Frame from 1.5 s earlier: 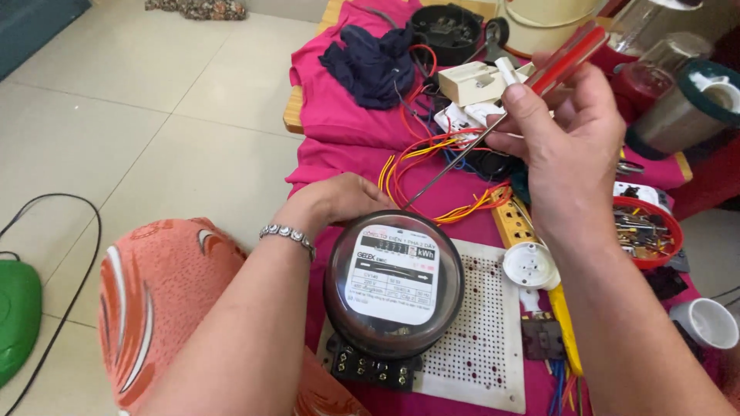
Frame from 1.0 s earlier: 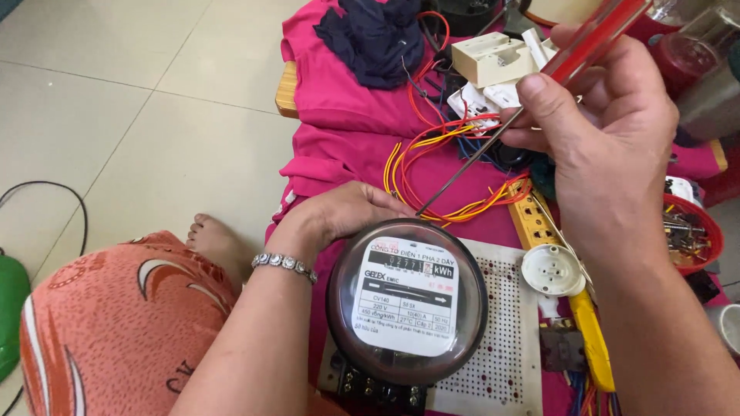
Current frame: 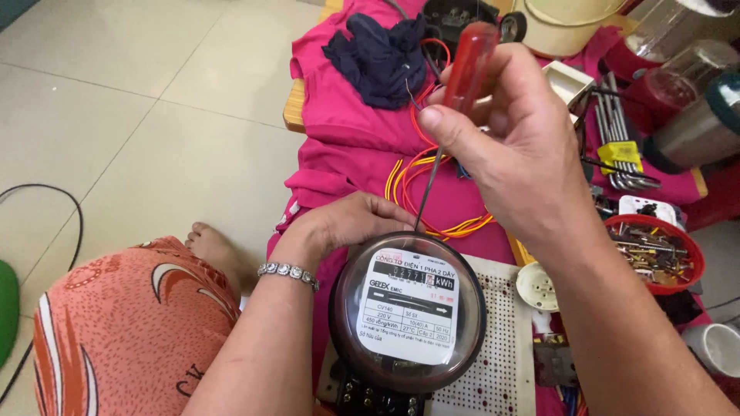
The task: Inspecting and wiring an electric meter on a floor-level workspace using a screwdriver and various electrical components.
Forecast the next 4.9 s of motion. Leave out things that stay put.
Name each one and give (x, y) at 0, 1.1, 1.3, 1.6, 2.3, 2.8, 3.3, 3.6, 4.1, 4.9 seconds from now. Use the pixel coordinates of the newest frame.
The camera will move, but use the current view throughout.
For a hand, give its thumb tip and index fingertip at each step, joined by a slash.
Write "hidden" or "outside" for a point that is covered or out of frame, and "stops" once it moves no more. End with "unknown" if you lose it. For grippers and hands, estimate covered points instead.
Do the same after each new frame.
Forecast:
red-handled screwdriver: (446, 129) (456, 131) (460, 131) (463, 132) (462, 139) (460, 145) (451, 143) (451, 144) (449, 137) (462, 146)
left hand: (405, 230)/(416, 233) (411, 213)/(402, 237) (410, 210)/(410, 238) (409, 215)/(404, 238) (407, 212)/(403, 239) (405, 213)/(398, 234) (404, 213)/(397, 239) (403, 215)/(394, 235) (399, 214)/(388, 236) (400, 217)/(397, 233)
right hand: (431, 122)/(451, 81) (442, 118)/(458, 89) (446, 119)/(459, 64) (472, 131)/(481, 45) (460, 121)/(459, 80) (466, 115)/(475, 54) (448, 121)/(447, 5) (421, 117)/(433, 57) (445, 113)/(442, 39) (441, 123)/(498, 38)

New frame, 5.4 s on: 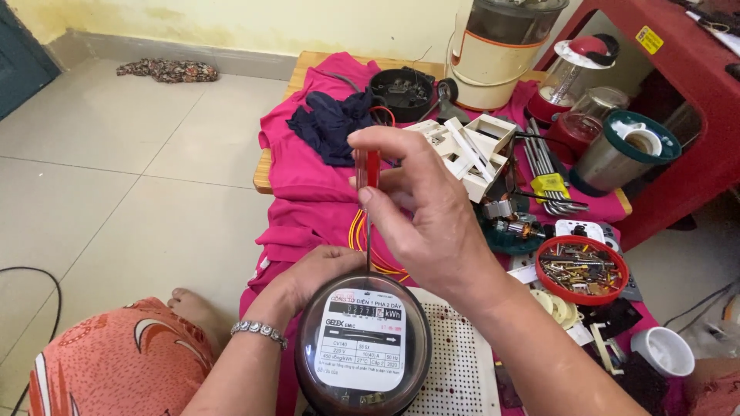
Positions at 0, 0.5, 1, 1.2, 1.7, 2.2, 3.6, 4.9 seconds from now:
red-handled screwdriver: (369, 202) (366, 203) (371, 206) (371, 208) (382, 210) (377, 213) (447, 209) (449, 263)
left hand: (362, 259)/(355, 279) (360, 261)/(362, 275) (362, 260)/(364, 278) (362, 261)/(358, 279) (363, 259)/(364, 280) (360, 276)/(371, 279) (366, 276)/(376, 282) (366, 243)/(375, 238)
right hand: (368, 200)/(359, 145) (362, 195)/(366, 143) (350, 205)/(353, 144) (360, 195)/(344, 149) (372, 189)/(365, 146) (386, 203)/(366, 147) (451, 188)/(462, 116) (446, 257)/(448, 196)

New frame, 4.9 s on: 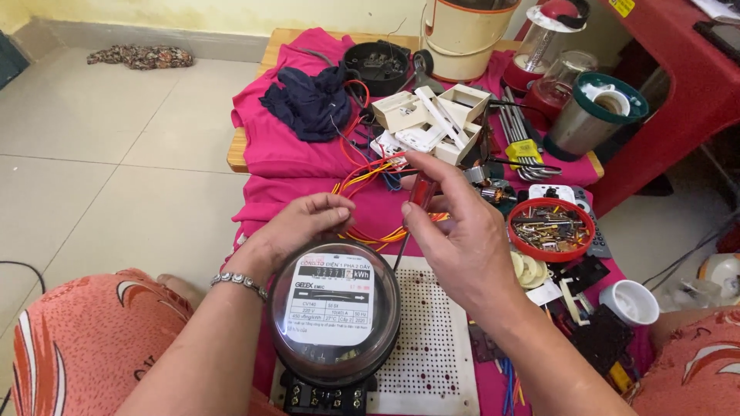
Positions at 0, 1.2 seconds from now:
red-handled screwdriver: (413, 220) (622, 256)
left hand: (343, 214)/(352, 210) (544, 220)/(533, 232)
right hand: (410, 215)/(410, 154) (644, 212)/(665, 180)

